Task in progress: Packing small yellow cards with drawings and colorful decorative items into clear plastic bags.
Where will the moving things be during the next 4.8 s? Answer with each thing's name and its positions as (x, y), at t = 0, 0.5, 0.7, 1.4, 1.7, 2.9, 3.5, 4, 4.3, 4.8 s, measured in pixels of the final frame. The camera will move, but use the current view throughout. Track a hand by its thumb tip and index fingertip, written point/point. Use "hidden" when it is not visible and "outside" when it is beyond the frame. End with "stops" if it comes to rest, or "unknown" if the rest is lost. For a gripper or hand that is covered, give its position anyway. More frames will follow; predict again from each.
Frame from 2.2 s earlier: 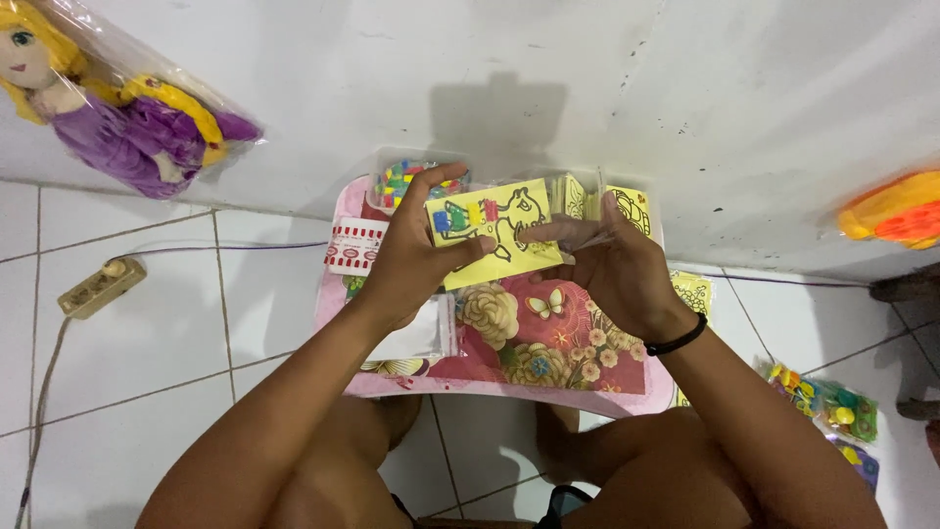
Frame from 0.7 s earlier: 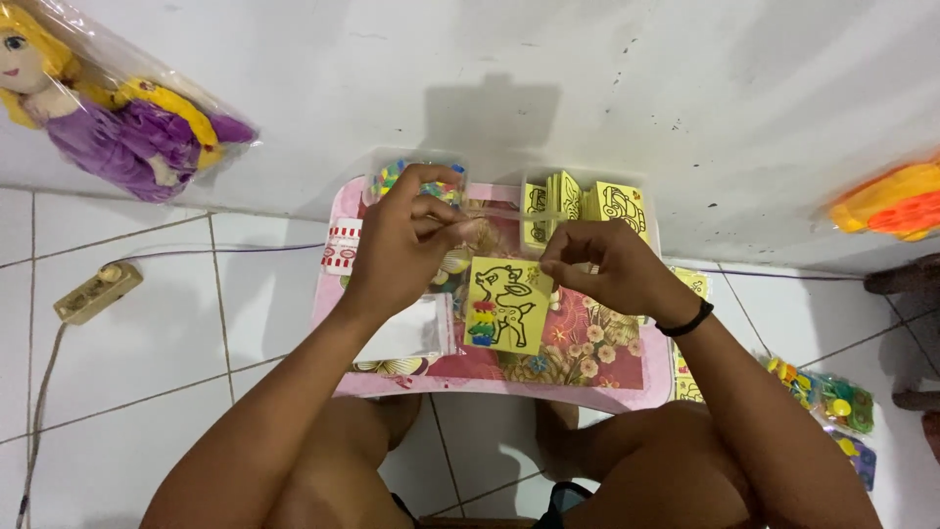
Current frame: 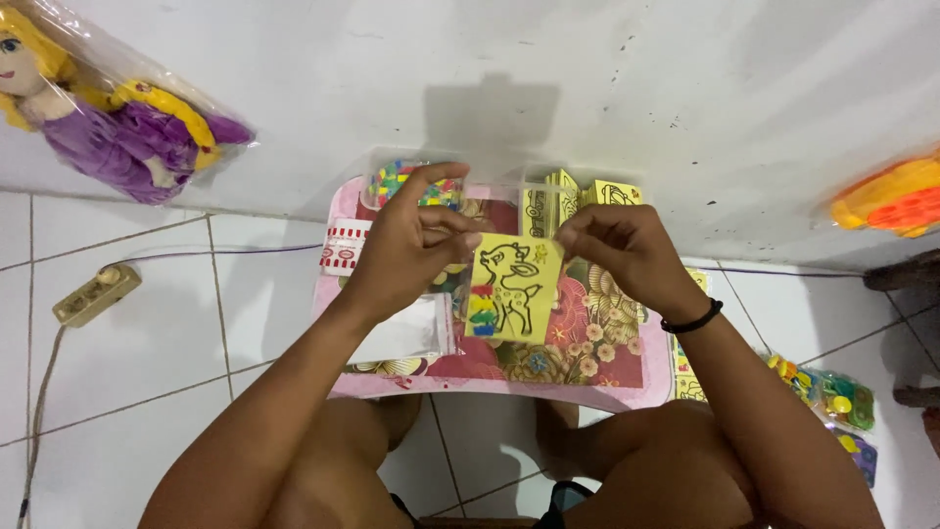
yellow deer card packet in clear bag: (513, 287) (513, 263) (508, 268) (509, 268) (521, 254) (519, 271) (514, 254) (601, 242) (690, 260) (733, 331)
left hand: (473, 240)/(463, 169) (467, 227)/(450, 158) (470, 228)/(455, 160) (470, 227)/(455, 164) (481, 232)/(484, 207) (470, 232)/(478, 227) (472, 228)/(468, 230) (515, 264)/(529, 219) (579, 302)/(605, 253) (688, 337)/(718, 305)
right hand: (567, 239)/(562, 244) (562, 228)/(587, 189) (558, 234)/(577, 193) (546, 245)/(543, 209) (556, 232)/(556, 201) (560, 222)/(558, 228) (559, 231)/(553, 231) (639, 209)/(632, 212) (732, 239)/(719, 244) (769, 328)/(761, 332)

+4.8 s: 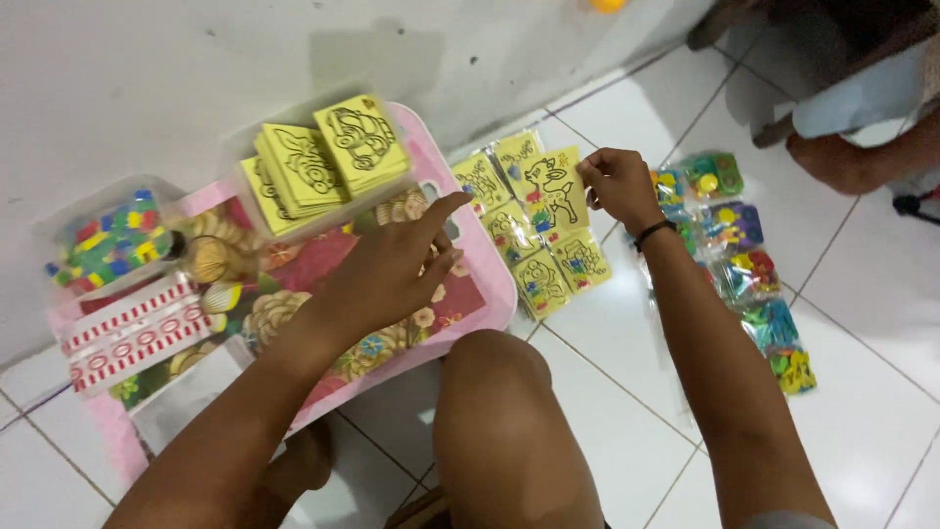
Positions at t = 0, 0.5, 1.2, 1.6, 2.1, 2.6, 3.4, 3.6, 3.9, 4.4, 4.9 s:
yellow deer card packet in clear bag: (554, 191) (533, 249) (518, 230) (518, 228) hidden hidden hidden hidden hidden hidden hidden
left hand: (443, 260)/(463, 204) (447, 250)/(461, 204) (442, 250)/(454, 208) (386, 259)/(404, 204) (278, 358)/(292, 320) (228, 377)/(249, 351) (208, 396)/(224, 368) (212, 401)/(227, 368) (204, 407)/(222, 367) (221, 398)/(232, 363) (220, 390)/(233, 364)
right hand: (585, 168)/(582, 175) (545, 225)/(546, 227) (532, 248)/(525, 234) (504, 199)/(499, 197) (350, 211)/(362, 201) (337, 330)/(334, 321) (284, 330)/(300, 330) (279, 342)/(288, 336) (297, 350)/(295, 335) (351, 341)/(324, 332) (334, 346)/(318, 330)

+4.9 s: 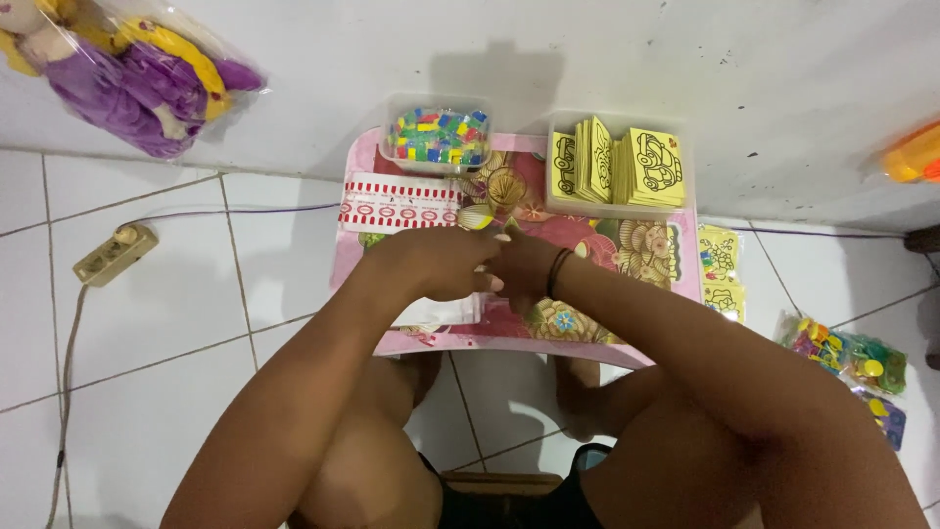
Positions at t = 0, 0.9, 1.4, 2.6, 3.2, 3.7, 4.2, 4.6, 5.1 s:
clear plastic bag: (438, 304) (557, 234) (568, 228) (539, 214) (529, 223) (508, 261) (503, 260) (508, 256) (541, 250)
yellow fish card: hidden hidden hidden hidden hidden hidden hidden (621, 136) (663, 128)
left hand: (489, 283)/(488, 269) (543, 222)/(545, 216) (565, 225)/(562, 197) (527, 219)/(531, 212) (490, 235)/(493, 228) (471, 266)/(472, 259) (470, 266)/(470, 260) (468, 259)/(469, 256) (521, 241)/(518, 228)
right hand: (520, 303)/(509, 283) (619, 186)/(600, 171) (592, 203)/(595, 192) (593, 176)/(568, 193) (623, 138)/(619, 151) (587, 193)/(604, 182) (600, 179)/(609, 181) (650, 154)/(646, 148) (725, 96)/(737, 83)

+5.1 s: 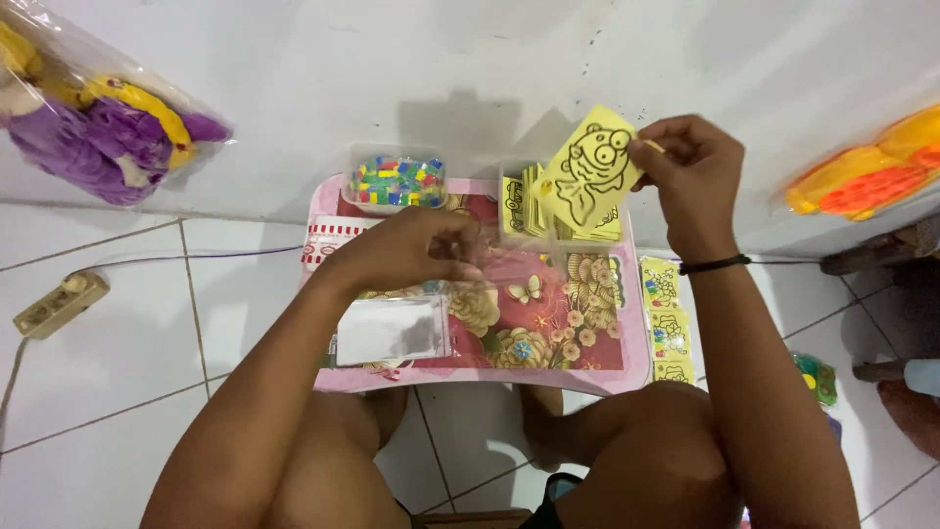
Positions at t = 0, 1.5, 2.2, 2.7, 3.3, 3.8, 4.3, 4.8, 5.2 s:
clear plastic bag: (492, 282) (493, 228) (494, 250) (504, 244) (500, 244) (496, 248) (493, 249) (487, 259) (483, 256)
yellow fish card: (590, 172) (543, 202) (514, 234) (515, 233) (508, 231) (499, 246) (489, 258) (478, 272) (474, 268)
left hand: (473, 275)/(471, 263) (470, 253)/(468, 247) (484, 261)/(491, 251) (490, 260)/(493, 251) (475, 256)/(481, 247) (481, 251)/(486, 243) (494, 246)/(495, 245) (487, 259)/(490, 251) (483, 266)/(491, 243)
right hand: (636, 145)/(645, 134) (599, 195)/(599, 156) (560, 214)/(565, 194) (573, 191)/(563, 191) (570, 194)/(555, 186) (555, 207)/(536, 204) (541, 213)/(521, 219) (515, 249)/(515, 230) (512, 250)/(513, 239)

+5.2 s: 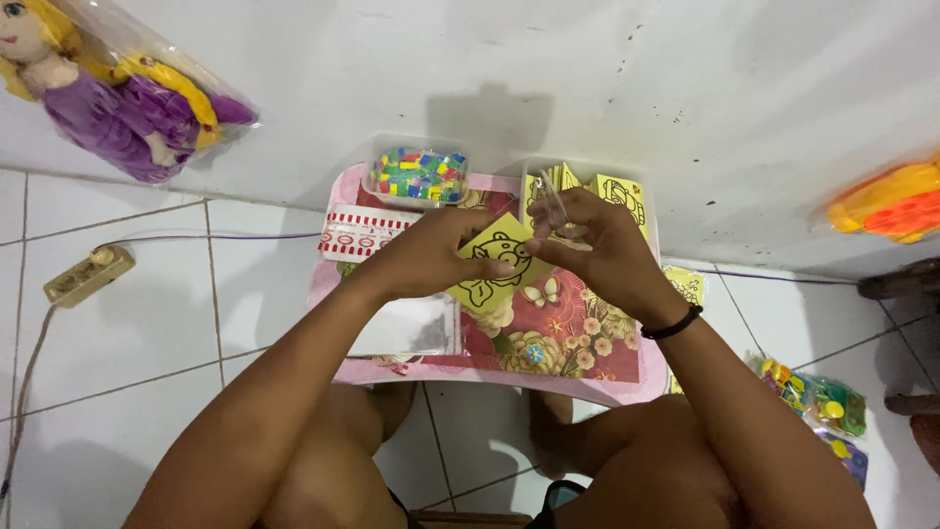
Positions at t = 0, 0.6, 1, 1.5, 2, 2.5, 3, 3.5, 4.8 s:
clear plastic bag: (502, 253) (450, 204) (412, 171) (376, 162) (356, 169) (357, 163) (373, 175) (397, 188) (458, 254)
yellow fish card: (492, 264) (439, 218) (400, 187) (366, 179) (347, 185) (350, 180) (363, 189) (389, 203) (445, 261)
left hand: (501, 263)/(511, 240) (439, 221)/(439, 188) (402, 188)/(393, 179) (361, 182)/(354, 171) (348, 185)/(335, 176) (344, 183)/(340, 156) (357, 194)/(354, 166) (388, 203)/(381, 169) (442, 257)/(461, 262)
right hand: (533, 248)/(534, 237) (559, 214)/(562, 206) (527, 243)/(525, 237) (488, 237)/(486, 232) (444, 169)/(447, 167) (442, 173)/(443, 168) (447, 152)/(444, 144) (487, 168)/(488, 158) (565, 209)/(564, 187)

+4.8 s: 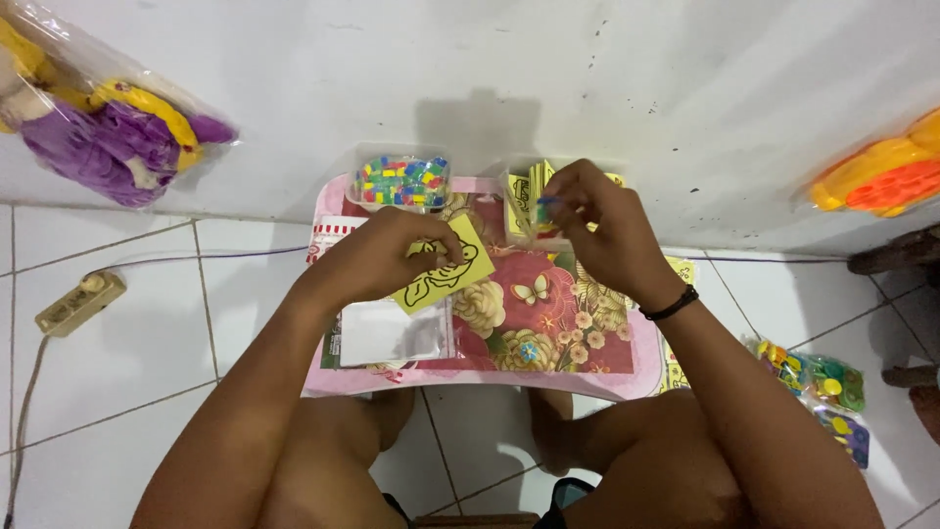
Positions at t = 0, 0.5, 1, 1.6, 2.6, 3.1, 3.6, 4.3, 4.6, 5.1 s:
clear plastic bag: (452, 257) (459, 278) (454, 284) (457, 291) (468, 289) (474, 289) (496, 287) stops
yellow fish card: (441, 264) (448, 286) (440, 292) (443, 299) (453, 297) (455, 297) (479, 294) stops
bunch of small colorful tubes: (546, 213) (556, 208) (553, 220) (525, 251) (496, 261) (486, 269) (487, 274) (478, 279) stops
left hand: (437, 262)/(456, 265) (443, 281)/(467, 286) (433, 281)/(464, 283) (439, 288)/(463, 279) (455, 282)/(498, 205) (467, 276)/(496, 201) (465, 299)/(481, 261) (468, 298)/(481, 286) (463, 291)/(480, 274) (458, 289)/(478, 266)
right hand: (554, 207)/(552, 185) (563, 214)/(560, 166) (558, 222)/(550, 199) (529, 259)/(527, 222) (507, 264)/(520, 230) (496, 277)/(498, 251) (509, 276)/(522, 272) (498, 274)/(497, 263) (491, 277)/(494, 264) (490, 277)/(491, 267)

